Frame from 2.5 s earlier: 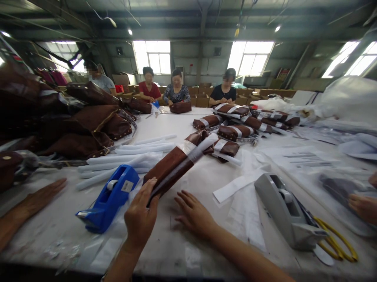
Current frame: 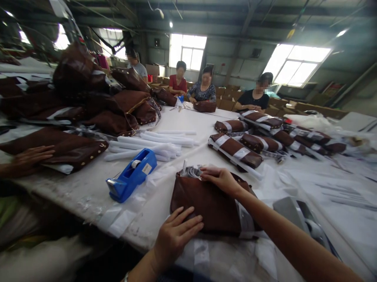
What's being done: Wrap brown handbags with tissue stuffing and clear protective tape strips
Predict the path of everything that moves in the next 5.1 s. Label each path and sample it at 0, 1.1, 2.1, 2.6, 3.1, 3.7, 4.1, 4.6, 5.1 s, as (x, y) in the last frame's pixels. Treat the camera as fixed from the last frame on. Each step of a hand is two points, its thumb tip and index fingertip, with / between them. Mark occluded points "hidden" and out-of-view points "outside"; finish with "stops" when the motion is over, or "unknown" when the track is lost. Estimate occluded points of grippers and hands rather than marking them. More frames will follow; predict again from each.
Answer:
brown handbag with white bands: (212, 204) (225, 208) (221, 197) (221, 196) (220, 199) stops
translucent protective wrapping strip: (201, 257) (201, 197) (200, 193) (199, 193) (198, 216) (197, 214) (198, 217) (200, 204) (199, 200)
left hand: (190, 226)/(204, 225) (197, 228)/(207, 225) (192, 214)/(203, 207) (192, 215)/(203, 208) (192, 218)/(203, 212) (190, 222)/(203, 214) (188, 223)/(201, 215) (189, 224)/(198, 217) (193, 215)/(194, 199)
right hand: (203, 176)/(201, 168) (204, 211)/(194, 207) (214, 280)/(209, 269) outside/(185, 275) outside/(196, 263) (201, 276)/(191, 271) (200, 264)/(193, 261) (205, 220)/(198, 215) (203, 206)/(198, 205)

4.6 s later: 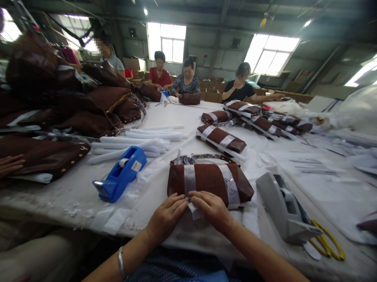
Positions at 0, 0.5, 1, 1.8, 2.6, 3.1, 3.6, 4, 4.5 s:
translucent protective wrapping strip: (191, 190) (190, 187) (190, 184) (190, 185) (193, 184) (191, 182) stops
piece of clear tape: hidden hidden hidden hidden hidden (323, 221) (312, 244) (273, 220) (185, 185)
left hand: (182, 210)/(190, 202) (186, 201)/(185, 187) (186, 196)/(185, 183) (187, 197)/(191, 188) (186, 197)/(192, 184) (181, 200)/(193, 190) unknown
right hand: (197, 203)/(190, 200) (194, 192)/(190, 191) (192, 186)/(194, 188) (189, 173)/(196, 172) (305, 210)/(300, 214) (343, 234)/(336, 231) (318, 246)/(314, 246) (285, 231)/(271, 226) (191, 185)/(195, 183)

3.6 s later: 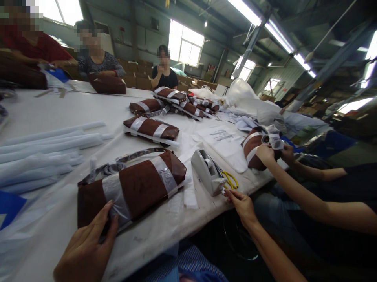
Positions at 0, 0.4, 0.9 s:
piece of clear tape: (224, 190) (196, 195) (104, 207)
right hand: (226, 191)/(225, 191) (204, 199)/(195, 201) (112, 203)/(119, 198)

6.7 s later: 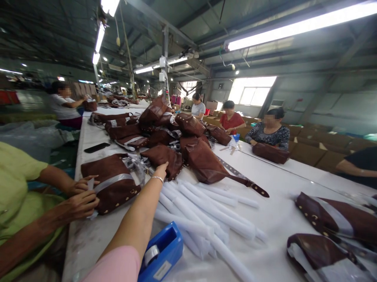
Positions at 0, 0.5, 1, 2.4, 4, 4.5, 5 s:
brown handbag with buckled strap: (163, 159) (170, 153) (239, 234) hidden hidden hidden hidden
left hand: (167, 160)/(165, 161) (171, 152)/(170, 153) (200, 240)/(207, 209) unknown

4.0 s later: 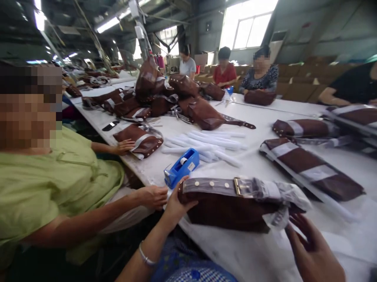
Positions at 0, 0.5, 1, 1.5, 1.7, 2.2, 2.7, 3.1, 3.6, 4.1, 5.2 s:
brown handbag with buckled strap: (239, 205) (223, 199) (227, 207) (256, 237) (254, 237) (243, 232) (268, 242) (268, 231) (261, 228) (263, 232) (269, 245)
left hand: (197, 200)/(186, 176) (186, 187)/(184, 175) (197, 190)/(194, 174) (249, 280)/(251, 236) (244, 194)/(242, 179) (259, 167)/(257, 171) (209, 184)/(198, 166) (216, 182)/(219, 169) (215, 183)/(218, 175) (219, 189)/(223, 180) (217, 177)/(221, 173)

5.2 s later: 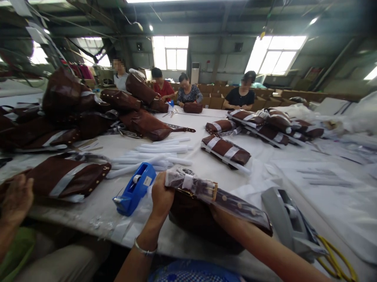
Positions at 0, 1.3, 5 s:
brown handbag with buckled strap: (215, 213) (205, 203) (212, 220)
left hand: (171, 180)/(173, 175) (181, 196)/(185, 185) unknown
right hand: (210, 201)/(196, 205) (213, 213)/(210, 197) (230, 245)/(221, 242)

